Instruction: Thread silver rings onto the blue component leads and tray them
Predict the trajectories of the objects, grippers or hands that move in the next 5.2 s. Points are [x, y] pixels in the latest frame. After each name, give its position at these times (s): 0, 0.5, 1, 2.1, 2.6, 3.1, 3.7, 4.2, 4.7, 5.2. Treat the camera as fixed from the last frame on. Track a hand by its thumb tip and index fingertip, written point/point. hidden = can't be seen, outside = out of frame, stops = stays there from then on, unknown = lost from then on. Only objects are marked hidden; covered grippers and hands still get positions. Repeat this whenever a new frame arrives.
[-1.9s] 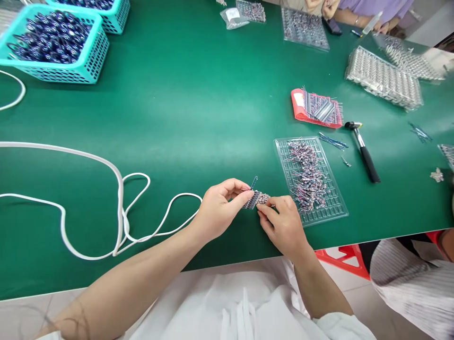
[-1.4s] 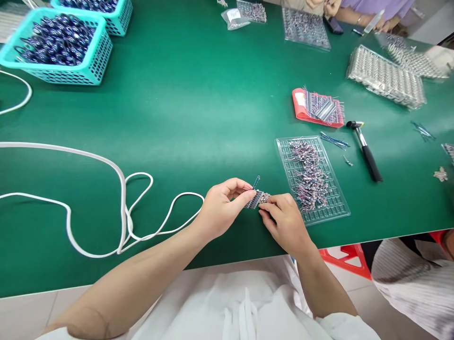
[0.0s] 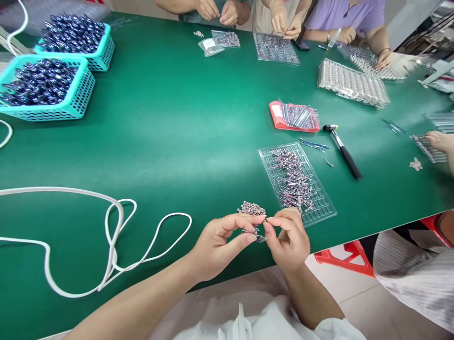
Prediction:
bunch of blue component leads: [260, 237] [259, 236] [256, 239] [256, 240] [258, 235] [259, 235] [251, 231] [254, 230] [253, 229] [253, 234]
thin blue component: [256, 231] [256, 230] [252, 224] [253, 223] [257, 233] [257, 232] [249, 212] [251, 217] [252, 219] [253, 221]
small silver ring: [265, 219] [263, 218] [263, 220] [263, 221] [263, 219] [263, 219] [265, 221] [261, 223] [260, 224] [258, 229]
left hand: [253, 235]/[253, 238] [253, 234]/[254, 238] [253, 232]/[249, 233] [255, 232]/[249, 233] [250, 236]/[254, 239] [251, 234]/[255, 238] [256, 224]/[247, 223] [253, 226]/[249, 227] [253, 225]/[250, 227] [250, 227]/[250, 232]
right hand: [269, 222]/[268, 223] [268, 223]/[265, 222] [267, 223]/[263, 222] [267, 224]/[265, 222] [267, 224]/[264, 220] [266, 223]/[264, 219] [268, 224]/[266, 223] [265, 226]/[261, 224] [265, 226]/[261, 226] [261, 231]/[261, 233]

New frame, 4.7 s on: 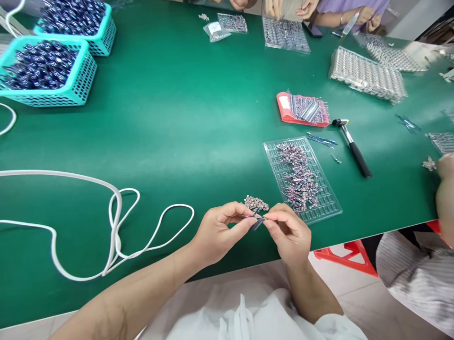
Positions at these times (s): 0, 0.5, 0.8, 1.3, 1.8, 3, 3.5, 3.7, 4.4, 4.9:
bunch of blue component leads: [257, 224] [256, 229] [254, 235] [253, 240] [253, 241] [258, 229] [262, 241] [256, 225] [238, 209] [239, 210]
thin blue component: [256, 213] [256, 216] [259, 216] [259, 221] [260, 223] [261, 220] [266, 229] [298, 194] hidden hidden
left hand: [256, 220]/[253, 222] [254, 222]/[254, 227] [254, 225]/[252, 231] [254, 230]/[253, 237] [255, 233]/[253, 239] [258, 224]/[255, 226] [259, 235]/[260, 241] [255, 221]/[252, 225] [242, 198]/[236, 203] [242, 197]/[237, 202]
right hand: [268, 221]/[265, 221] [264, 226]/[264, 228] [264, 230]/[263, 228] [263, 236]/[263, 229] [262, 238]/[262, 231] [266, 224]/[265, 223] [274, 231]/[271, 233] [307, 202]/[303, 201] [265, 215]/[258, 213] [260, 213]/[254, 212]

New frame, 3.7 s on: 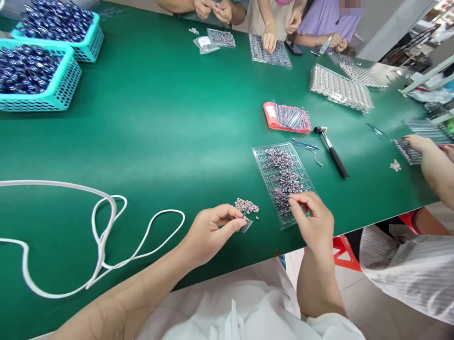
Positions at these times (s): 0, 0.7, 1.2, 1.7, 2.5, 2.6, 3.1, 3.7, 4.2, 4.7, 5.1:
bunch of blue component leads: [245, 225] [228, 211] [229, 211] [233, 215] [247, 230] [247, 231] [250, 227] [245, 224] stops
thin blue component: hidden [227, 189] [228, 189] [234, 195] [242, 215] [243, 216] [250, 224] [240, 209] [243, 211] [245, 214] [246, 214]
left hand: [245, 221]/[242, 226] [232, 200]/[227, 205] [231, 199]/[227, 204] [236, 205]/[232, 209] [244, 224]/[239, 227] [244, 225]/[240, 228] [245, 229]/[247, 233] [244, 216]/[237, 221] [246, 219]/[241, 221] [245, 220]/[243, 222] [243, 220]/[245, 223]
right hand: [292, 201]/[289, 201] [254, 216]/[248, 215] [250, 215]/[244, 214] [249, 213]/[246, 217] [257, 214]/[256, 216] [257, 215]/[257, 216] [257, 215]/[256, 215] [257, 221]/[257, 221] [256, 221]/[255, 223] stops

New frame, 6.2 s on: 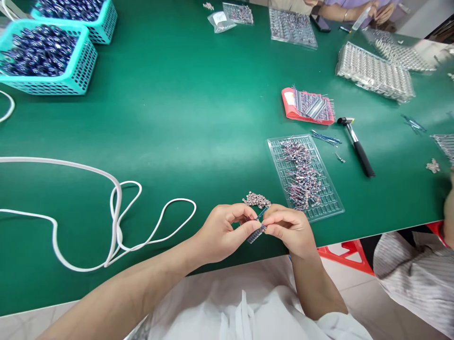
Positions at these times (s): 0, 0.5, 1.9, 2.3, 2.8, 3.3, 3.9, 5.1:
bunch of blue component leads: [255, 235] [255, 235] [256, 225] [258, 229] [261, 242] [240, 198] [241, 198] [264, 224]
thin blue component: [262, 213] [263, 214] [263, 203] [264, 212] [268, 225] [303, 189] hidden hidden
thin blue component: hidden hidden hidden hidden hidden [236, 175] [239, 176] [260, 213]
left hand: [258, 223]/[255, 230] [258, 225]/[255, 232] [264, 222]/[259, 214] [258, 223]/[256, 227] [262, 234]/[261, 237] [242, 187]/[238, 191] [243, 189]/[239, 192] [259, 220]/[257, 223]
right hand: [263, 231]/[264, 225] [263, 231]/[264, 226] [268, 216]/[267, 216] [268, 223]/[265, 222] [274, 230]/[271, 233] [314, 193]/[312, 187] [254, 210]/[247, 209] [272, 211]/[269, 212]

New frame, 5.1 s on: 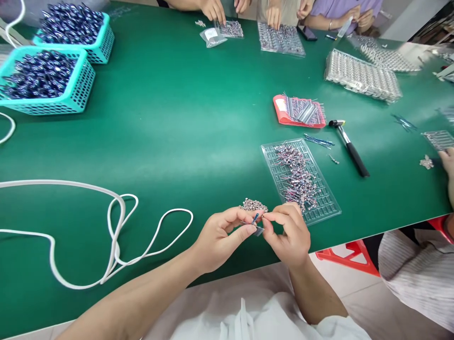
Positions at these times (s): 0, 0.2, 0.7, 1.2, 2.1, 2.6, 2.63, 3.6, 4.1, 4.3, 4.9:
bunch of blue component leads: [259, 230] [260, 232] [261, 231] [260, 231] [255, 224] [255, 225] [255, 225] [253, 231] [255, 238] stops
thin blue component: [255, 219] [254, 220] [260, 229] [258, 224] [254, 213] [254, 212] [254, 212] [257, 217] [259, 216] [261, 219] [261, 221]
small silver ring: [263, 215] [265, 215] [266, 215] [265, 218] [261, 221] [261, 222] [261, 222] [260, 227] hidden hidden hidden
left hand: [255, 227]/[253, 230] [256, 228]/[253, 231] [255, 233]/[259, 236] [256, 229]/[255, 233] [254, 221]/[252, 223] [252, 220]/[252, 221] [252, 220]/[252, 221] [253, 224]/[252, 228] [254, 227]/[253, 233] [256, 229]/[255, 237] [256, 230]/[255, 240]
right hand: [268, 217]/[264, 218] [269, 216]/[268, 217] [269, 217]/[267, 217] [269, 219]/[267, 220] [264, 224]/[264, 224] [264, 224]/[264, 224] [264, 223]/[263, 224] [262, 228]/[261, 228] [261, 234]/[260, 231] [261, 237]/[262, 232] [261, 238]/[262, 232]

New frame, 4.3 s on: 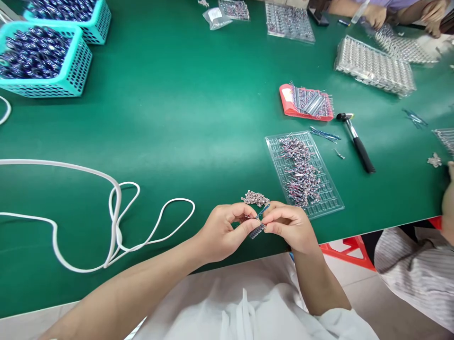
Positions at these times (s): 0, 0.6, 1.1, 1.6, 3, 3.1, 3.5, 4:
bunch of blue component leads: [256, 231] [256, 232] [256, 222] [259, 221] [241, 196] stops
left hand: [259, 221]/[257, 229] [259, 222]/[257, 231] [257, 215]/[256, 222] [257, 216]/[256, 222] [241, 189]/[237, 193] stops
right hand: [263, 229]/[264, 224] [263, 230]/[264, 224] [264, 218]/[262, 217] [268, 217]/[265, 216] [260, 208]/[255, 209] [257, 207]/[251, 207] [260, 211]/[255, 210] [257, 210]/[251, 211]

